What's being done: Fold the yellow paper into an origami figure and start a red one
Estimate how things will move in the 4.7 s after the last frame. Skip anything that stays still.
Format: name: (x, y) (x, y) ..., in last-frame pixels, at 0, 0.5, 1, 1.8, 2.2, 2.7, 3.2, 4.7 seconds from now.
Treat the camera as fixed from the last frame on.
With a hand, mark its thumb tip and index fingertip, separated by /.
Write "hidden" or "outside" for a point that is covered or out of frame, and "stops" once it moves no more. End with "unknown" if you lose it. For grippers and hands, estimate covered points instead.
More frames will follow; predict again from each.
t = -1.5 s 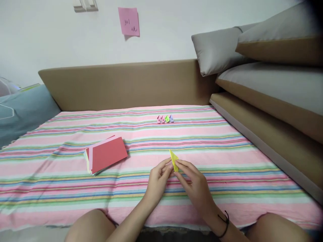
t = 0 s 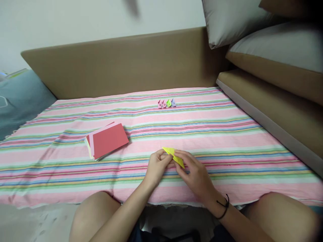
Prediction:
yellow origami paper: (174, 156) (174, 154) (179, 155) (180, 159) (180, 163) (175, 158) (178, 162) (178, 172)
left hand: (176, 154)/(177, 155) (173, 158)/(173, 147) (173, 159)/(176, 148) (178, 155)/(178, 153) (183, 161)/(180, 157) (179, 156)/(174, 154) (182, 159)/(176, 159) (182, 168)/(181, 168)
right hand: (179, 163)/(174, 155) (179, 158)/(175, 155) (184, 156)/(182, 152) (185, 153)/(181, 151) (184, 158)/(179, 156) (180, 161)/(181, 160) (180, 162)/(185, 164) (178, 174)/(183, 184)

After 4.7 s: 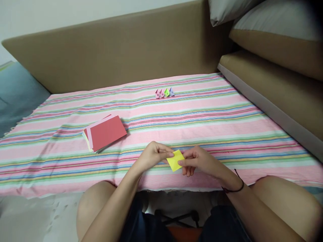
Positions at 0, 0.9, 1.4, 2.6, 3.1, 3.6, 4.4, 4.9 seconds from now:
yellow origami paper: (176, 161) (177, 151) (176, 157) stops
left hand: (179, 157)/(178, 157) (177, 146)/(172, 150) (175, 148)/(175, 153) (170, 156)/(173, 157) (170, 155)/(173, 157) (168, 152)/(168, 156) stops
right hand: (176, 163)/(180, 171) (176, 154)/(180, 163) (182, 155)/(181, 151) (179, 154)/(177, 155) (178, 156)/(175, 157) (177, 151)/(178, 152) stops

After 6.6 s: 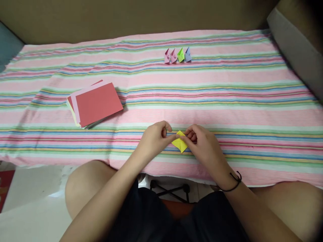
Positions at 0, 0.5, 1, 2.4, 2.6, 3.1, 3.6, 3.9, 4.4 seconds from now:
yellow origami paper: (180, 142) (180, 142) (181, 142) (185, 133) (183, 139) (184, 136) stops
left hand: (176, 135)/(171, 133) (176, 138)/(181, 130) (175, 137)/(181, 130) (181, 137)/(180, 140) (179, 143)/(177, 147) (177, 138)/(177, 138) (178, 137)/(178, 139) (177, 136)/(178, 139) (177, 136)/(182, 132)
right hand: (182, 136)/(186, 137) (185, 138)/(187, 134) (184, 139)/(190, 132) (194, 139)/(184, 140) (191, 144)/(187, 148) (190, 138)/(190, 140) (189, 136)/(187, 138) (190, 136)/(186, 135) (188, 136)/(185, 134)

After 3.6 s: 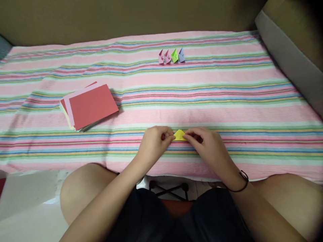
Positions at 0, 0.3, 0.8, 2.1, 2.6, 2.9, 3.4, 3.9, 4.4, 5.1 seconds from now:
yellow origami paper: (179, 135) (179, 135) (179, 136) (180, 145) (180, 134) (177, 133) (179, 128) (179, 129) (180, 129) (186, 142)
left hand: (174, 137)/(174, 139) (174, 136)/(174, 139) (173, 136)/(178, 132) (186, 139)/(183, 143) (191, 141)/(183, 136) (180, 127)/(178, 134) (184, 134)/(183, 126) (183, 135)/(178, 127) (182, 134)/(176, 132) (188, 149)/(186, 146)
right hand: (185, 136)/(183, 137) (186, 135)/(182, 135) (184, 135)/(181, 134) (186, 139)/(184, 134) (190, 131)/(186, 127) (187, 134)/(181, 129) (184, 137)/(179, 125) (189, 136)/(185, 135) (189, 136)/(187, 134) (189, 146)/(185, 149)

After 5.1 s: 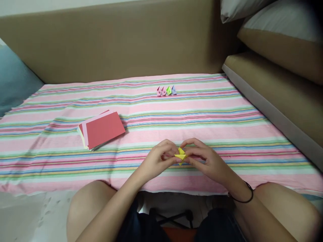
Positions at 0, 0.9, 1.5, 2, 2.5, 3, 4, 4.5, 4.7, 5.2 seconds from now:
yellow origami paper: (181, 155) (176, 157) (176, 157) (179, 159) (179, 157) (180, 158) (184, 152) (183, 148) (183, 148) (178, 151)
left hand: (183, 160)/(181, 159) (179, 149)/(173, 155) (179, 150)/(177, 154) (179, 152)/(178, 153) (176, 152)/(175, 153) (179, 156)/(178, 156) (179, 158)/(179, 154) (172, 152)/(171, 156) (176, 152)/(170, 153) (183, 156)/(176, 151)
right hand: (184, 159)/(181, 161) (178, 157)/(178, 153) (183, 156)/(175, 156) (180, 155)/(179, 156) (184, 153)/(183, 155) (182, 157)/(181, 157) (192, 145)/(189, 146) (195, 145)/(190, 144) (187, 154)/(185, 147) (182, 154)/(181, 148)

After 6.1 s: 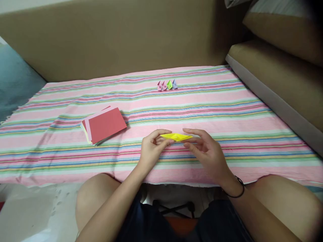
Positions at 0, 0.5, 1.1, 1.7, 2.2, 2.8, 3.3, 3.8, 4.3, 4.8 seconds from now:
yellow origami paper: (177, 137) (178, 139) (175, 145) (178, 149) (176, 150) (180, 149) (178, 144) (178, 147) stops
left hand: (175, 140)/(171, 134) (175, 143)/(175, 136) (175, 147)/(178, 143) (176, 144)/(175, 144) (177, 150)/(178, 149) (180, 151)/(184, 149) (176, 147)/(178, 147) (178, 151)/(182, 152) (179, 150)/(180, 150) (172, 141)/(177, 140)
right hand: (186, 145)/(186, 133) (187, 144)/(183, 144) (187, 148)/(181, 150) (185, 151)/(177, 152) (185, 151)/(182, 155) (183, 149)/(184, 148) (183, 148)/(178, 149) (187, 147)/(177, 149) (186, 146)/(179, 150) (193, 146)/(185, 147)

